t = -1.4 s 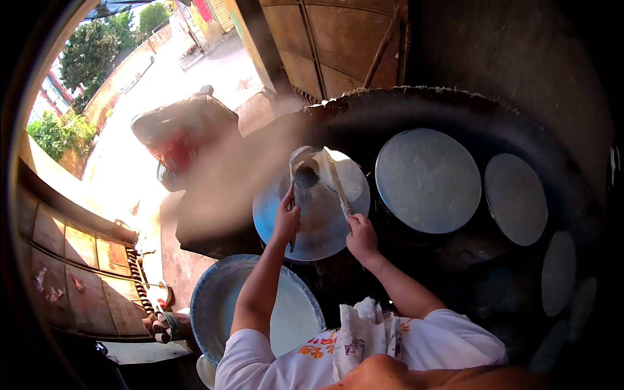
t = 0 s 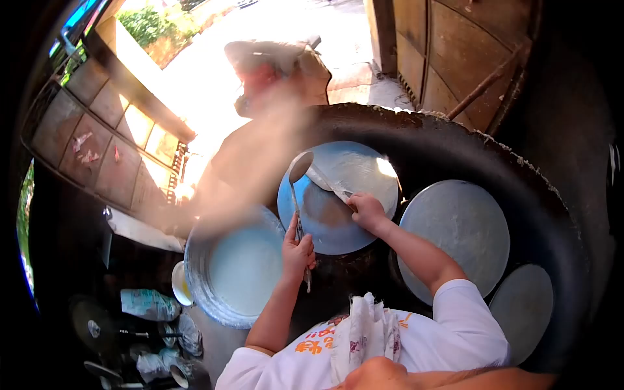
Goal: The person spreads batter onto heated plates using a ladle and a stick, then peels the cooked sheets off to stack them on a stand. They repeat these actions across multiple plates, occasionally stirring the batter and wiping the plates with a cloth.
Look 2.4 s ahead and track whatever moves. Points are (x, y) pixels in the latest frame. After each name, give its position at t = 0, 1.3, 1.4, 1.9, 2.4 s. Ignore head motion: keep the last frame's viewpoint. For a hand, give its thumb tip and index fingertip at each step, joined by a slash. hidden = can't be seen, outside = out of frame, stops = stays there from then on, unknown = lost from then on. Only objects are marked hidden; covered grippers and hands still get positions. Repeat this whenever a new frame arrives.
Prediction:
long-handled metal ladle: (296, 216) (311, 256) (301, 243) (252, 251) (181, 288)
batter-coated wooden spreading stick: (333, 186) (340, 217) (341, 202) (345, 256) (293, 276)
left hand: (311, 238)/(297, 217) (313, 291)/(307, 267) (307, 275)/(298, 252) (254, 264)/(250, 250) (193, 310)/(176, 276)
right hand: (360, 210)/(353, 203) (385, 216)/(372, 210) (382, 216)/(369, 209) (383, 282)/(374, 276) (290, 290)/(294, 283)

